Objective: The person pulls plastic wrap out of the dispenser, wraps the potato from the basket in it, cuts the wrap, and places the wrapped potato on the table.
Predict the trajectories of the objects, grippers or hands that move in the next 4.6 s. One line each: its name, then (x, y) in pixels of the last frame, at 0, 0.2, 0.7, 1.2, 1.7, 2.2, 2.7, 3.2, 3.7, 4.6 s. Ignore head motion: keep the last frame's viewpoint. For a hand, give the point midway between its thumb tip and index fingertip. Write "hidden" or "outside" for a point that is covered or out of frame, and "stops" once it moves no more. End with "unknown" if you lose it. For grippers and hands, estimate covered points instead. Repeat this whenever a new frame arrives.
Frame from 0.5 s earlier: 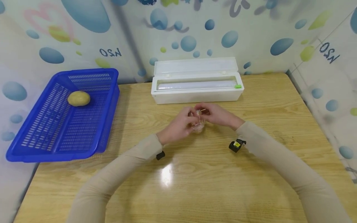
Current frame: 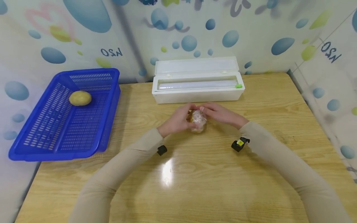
right hand: (196, 109) (196, 115) (199, 116) (199, 118) (197, 127) (196, 126) (199, 126) (203, 132) (204, 132) (198, 127)

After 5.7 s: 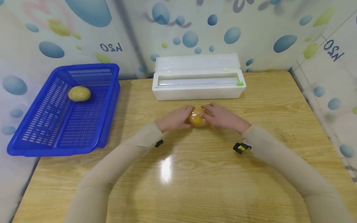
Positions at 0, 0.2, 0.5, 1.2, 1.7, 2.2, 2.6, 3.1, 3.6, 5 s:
right hand: (198, 113) (197, 116) (198, 118) (198, 117) (202, 118) (199, 117) (199, 118) (199, 116) (198, 115) (203, 118)

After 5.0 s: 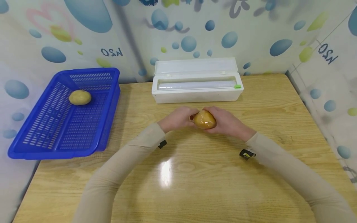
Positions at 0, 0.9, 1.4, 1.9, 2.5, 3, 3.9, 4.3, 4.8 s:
brown potato in plastic wrap: (204, 120) (246, 105) (255, 103) hidden hidden (256, 102) stops
left hand: (196, 122) (152, 109) (124, 98) (150, 89) (163, 90) (163, 86) (161, 83) (161, 82) (159, 79)
right hand: (202, 121) (243, 109) (254, 106) (234, 88) (225, 88) (226, 85) (224, 82) (225, 83) (226, 79)

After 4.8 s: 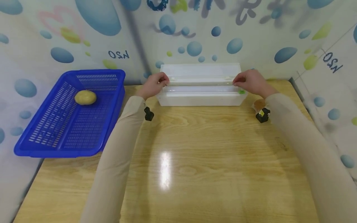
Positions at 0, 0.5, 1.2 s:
clear plastic wrap sheet: (201, 87) (201, 81) (202, 68)
left hand: (164, 82) (162, 73) (155, 47)
right hand: (231, 84) (234, 75) (244, 49)

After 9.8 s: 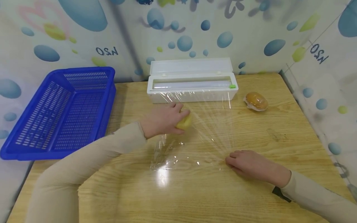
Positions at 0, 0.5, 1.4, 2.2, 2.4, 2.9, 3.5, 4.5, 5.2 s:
yellow potato: (182, 120) (197, 132) (192, 131) (192, 131) (192, 131) (192, 131) (192, 131) (191, 127) (191, 122)
clear plastic wrap sheet: (192, 130) (194, 128) (194, 127) (194, 122) (194, 121) (194, 117) (193, 116) (192, 115) (191, 113)
left hand: (182, 123) (199, 135) (183, 150) (159, 156) (154, 155) (153, 137) (153, 124) (157, 126) (152, 125)
right hand: (228, 168) (227, 167) (231, 161) (237, 146) (238, 145) (238, 133) (230, 120) (223, 121) (226, 121)

